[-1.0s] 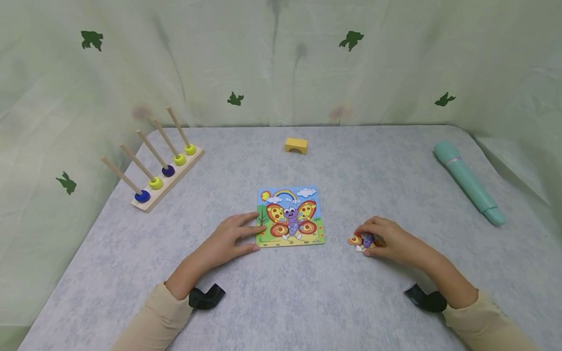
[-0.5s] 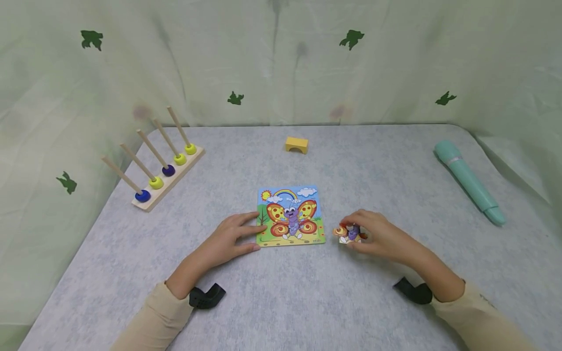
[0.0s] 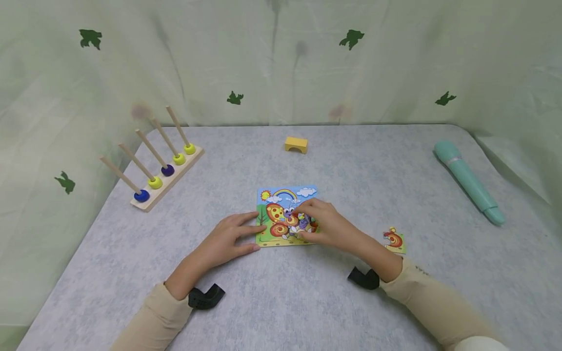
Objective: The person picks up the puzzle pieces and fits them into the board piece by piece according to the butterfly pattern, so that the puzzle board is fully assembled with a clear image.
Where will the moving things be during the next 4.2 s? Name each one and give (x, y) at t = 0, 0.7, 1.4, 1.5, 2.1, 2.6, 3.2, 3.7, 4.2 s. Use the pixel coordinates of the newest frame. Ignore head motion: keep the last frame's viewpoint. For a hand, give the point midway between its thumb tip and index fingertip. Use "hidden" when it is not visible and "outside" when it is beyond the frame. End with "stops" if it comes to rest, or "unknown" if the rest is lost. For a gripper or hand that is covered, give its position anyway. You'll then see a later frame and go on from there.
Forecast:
puzzle piece with purple butterfly body: (300, 223) (292, 231) stops
puzzle piece with red and yellow wing: (394, 241) (394, 241) (394, 241) (394, 241) (394, 241) (394, 241) (394, 240) (372, 231) hidden
right hand: (288, 225) (277, 231) (278, 232) (280, 231) (355, 216) (383, 231) (386, 239) (363, 231) unknown

